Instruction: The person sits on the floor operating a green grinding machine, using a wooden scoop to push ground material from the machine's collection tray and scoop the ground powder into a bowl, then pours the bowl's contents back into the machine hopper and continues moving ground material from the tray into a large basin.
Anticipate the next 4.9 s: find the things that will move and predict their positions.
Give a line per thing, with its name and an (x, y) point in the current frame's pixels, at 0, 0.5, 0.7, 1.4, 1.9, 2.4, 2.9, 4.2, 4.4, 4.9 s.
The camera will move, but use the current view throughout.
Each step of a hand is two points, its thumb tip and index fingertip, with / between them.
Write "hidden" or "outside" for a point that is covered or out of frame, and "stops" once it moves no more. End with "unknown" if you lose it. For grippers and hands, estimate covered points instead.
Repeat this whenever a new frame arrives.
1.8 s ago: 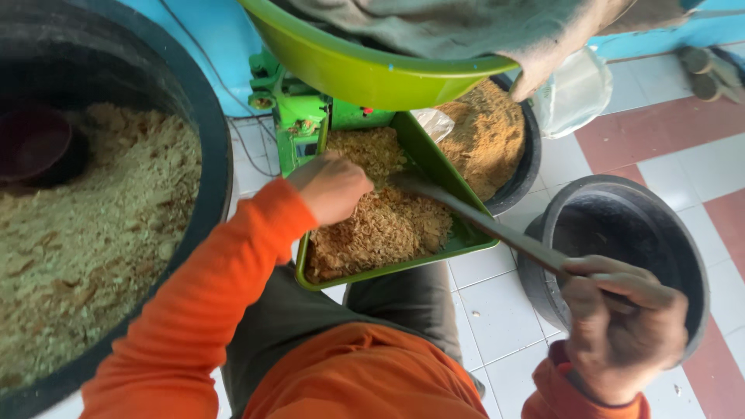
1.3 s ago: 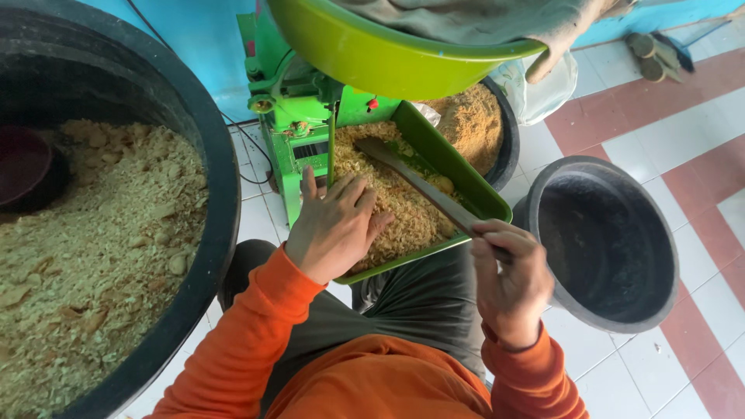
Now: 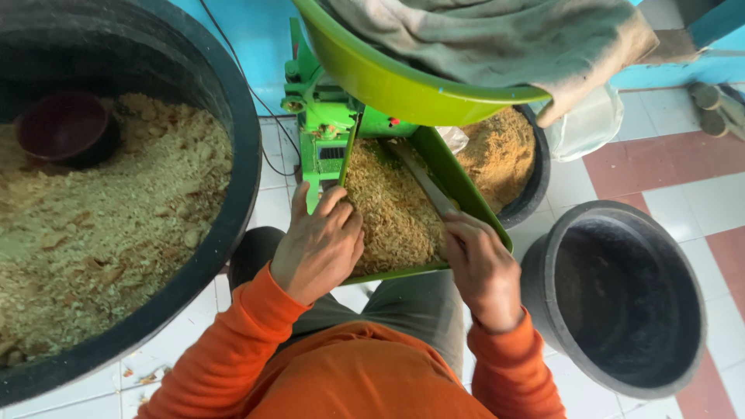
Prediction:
long wooden spatula: (431, 189) (422, 203) (410, 194) (485, 221) (445, 207) (474, 225) (477, 227) (425, 185) (451, 199) (434, 186)
right hand: (454, 237)/(460, 230) (449, 251)/(460, 249) (429, 240)/(439, 233) (563, 279)/(582, 276) (476, 256)/(491, 254) (535, 283)/(548, 281) (519, 280)/(541, 285) (434, 222)/(439, 208) (483, 244)/(487, 230) (453, 224)/(457, 210)

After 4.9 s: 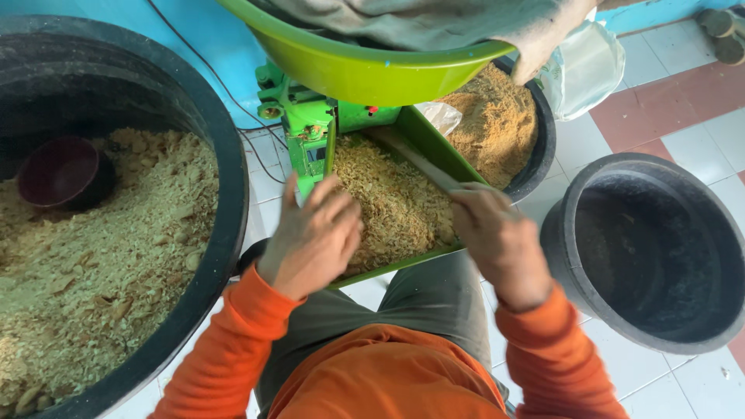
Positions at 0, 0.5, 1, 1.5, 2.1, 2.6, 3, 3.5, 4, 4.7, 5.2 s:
long wooden spatula: (428, 170) (515, 206) (443, 181) (455, 172) (537, 214) (456, 197) (450, 186) (414, 186) (529, 208) (482, 202) (429, 165)
left hand: (356, 225)/(353, 209) (329, 146)/(326, 152) (261, 215)/(259, 209) (195, 400)/(198, 385) (333, 217)/(337, 213) (243, 288)/(242, 285) outside (257, 323)/(252, 310) (364, 260)/(379, 246) (386, 240)/(389, 224) (398, 253)/(403, 236)
right hand: (455, 205)/(456, 191) (598, 263)/(600, 247) (491, 238)/(491, 220) (524, 221)/(523, 202) (653, 313)/(623, 266) (530, 256)/(525, 233) (506, 237)/(507, 217) (460, 238)/(457, 217) (613, 259)/(611, 237) (539, 255)/(532, 235) (453, 197)/(450, 182)

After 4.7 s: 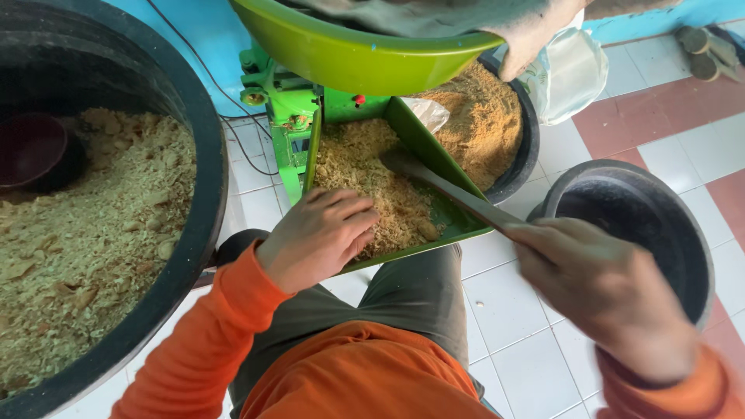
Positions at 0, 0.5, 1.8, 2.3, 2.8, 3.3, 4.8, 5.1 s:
long wooden spatula: (466, 200) (415, 161) (420, 172) (474, 189) (467, 193) (468, 204) (550, 243) (485, 215)
left hand: (369, 236)/(373, 219) (380, 249)/(386, 232) (322, 252)/(323, 257) (326, 237)/(322, 244) (347, 246)/(344, 247) (347, 136)/(341, 143) (361, 247)/(368, 244) (353, 246)/(365, 236)
right hand: (519, 255)/(513, 235) (437, 194)/(435, 179) (461, 218)/(460, 197) (553, 259)/(549, 235) (528, 254)/(524, 227) (527, 270)/(522, 241) (618, 289)/(600, 254) (556, 291)/(543, 248)

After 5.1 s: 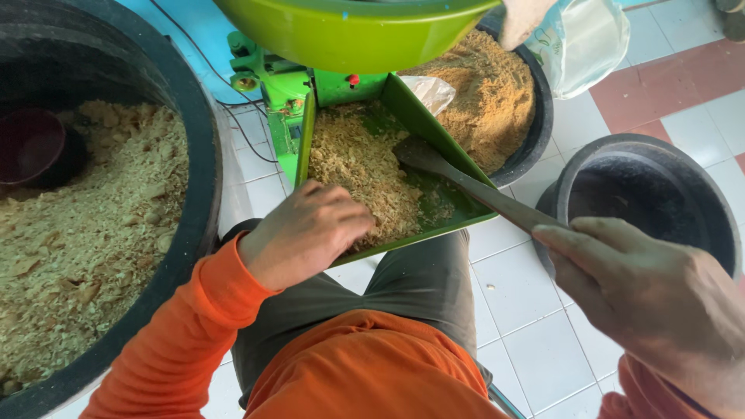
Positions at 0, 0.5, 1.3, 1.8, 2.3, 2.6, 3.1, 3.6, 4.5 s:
long wooden spatula: (491, 198) (493, 211) (445, 176) (424, 143) (400, 153) (392, 154) (457, 164) (471, 183) (411, 139)
left hand: (355, 233)/(367, 223) (366, 129)/(366, 128) (349, 138)/(338, 139) (198, 374)/(199, 359) (260, 290)/(253, 274) (306, 245)/(317, 226) (335, 124)/(333, 130) (330, 118)/(333, 119) (241, 248)/(239, 236)
right hand: (567, 276)/(554, 231) (572, 296)/(564, 257) (490, 239)/(483, 210) (469, 189)/(466, 168) (436, 193)/(429, 170) (423, 199)/(420, 184) (519, 214)/(514, 192) (536, 238)/(534, 212) (433, 170)/(430, 155)

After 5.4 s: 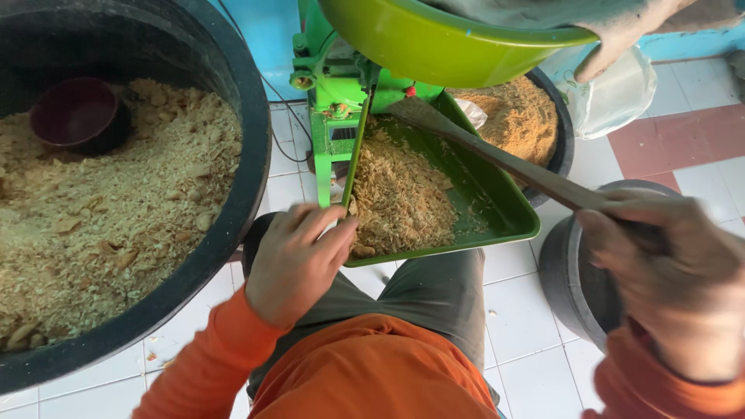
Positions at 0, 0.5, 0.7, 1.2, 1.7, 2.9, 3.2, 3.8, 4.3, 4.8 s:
long wooden spatula: (512, 165) (460, 191) (432, 178) (425, 182) (457, 178) (427, 171) (456, 170) (459, 170) (451, 183) (423, 196)
left hand: (350, 239)/(354, 218) (355, 215)/(348, 219) (356, 211)/(353, 212) (351, 180)/(353, 174) (351, 186)/(351, 191) (382, 223)/(374, 198) (396, 245)/(406, 225) (355, 199)/(354, 194) (365, 210)/(358, 205) (369, 207)/(359, 205)
right hand: (592, 232)/(609, 223) (502, 233)/(541, 226) (469, 234)/(494, 234) (449, 225)/(465, 225) (493, 240)/(505, 238) (442, 222)/(451, 213) (489, 215)/(498, 208) (483, 218)/(492, 212) (479, 239)/(491, 233) (434, 233)/(449, 228)

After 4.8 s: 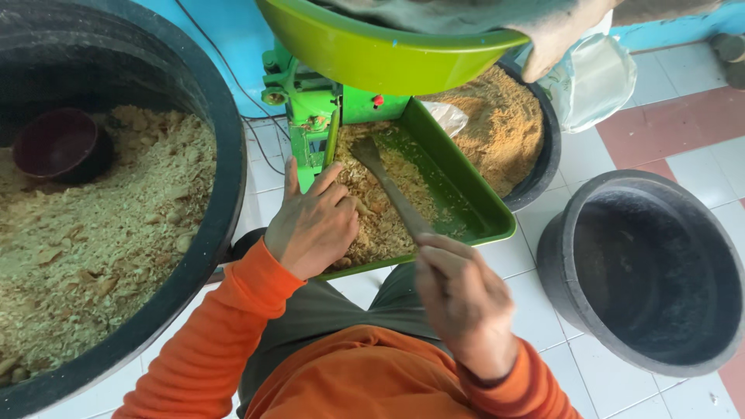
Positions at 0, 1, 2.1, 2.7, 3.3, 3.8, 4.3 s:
long wooden spatula: (399, 203) (519, 242) (398, 188) (459, 193) (456, 218) (400, 201) (390, 178)
left hand: (353, 217)/(343, 215) (355, 222)/(349, 218) (363, 220)/(349, 223) (364, 222)/(351, 221) (369, 225)/(350, 230) (370, 223)/(347, 233) (367, 226)/(353, 224)
right hand: (414, 239)/(427, 234) (578, 283)/(597, 275) (425, 237)/(433, 228) (507, 250)/(512, 237) (543, 263)/(564, 255) (423, 248)/(438, 245) (400, 226)/(406, 216)

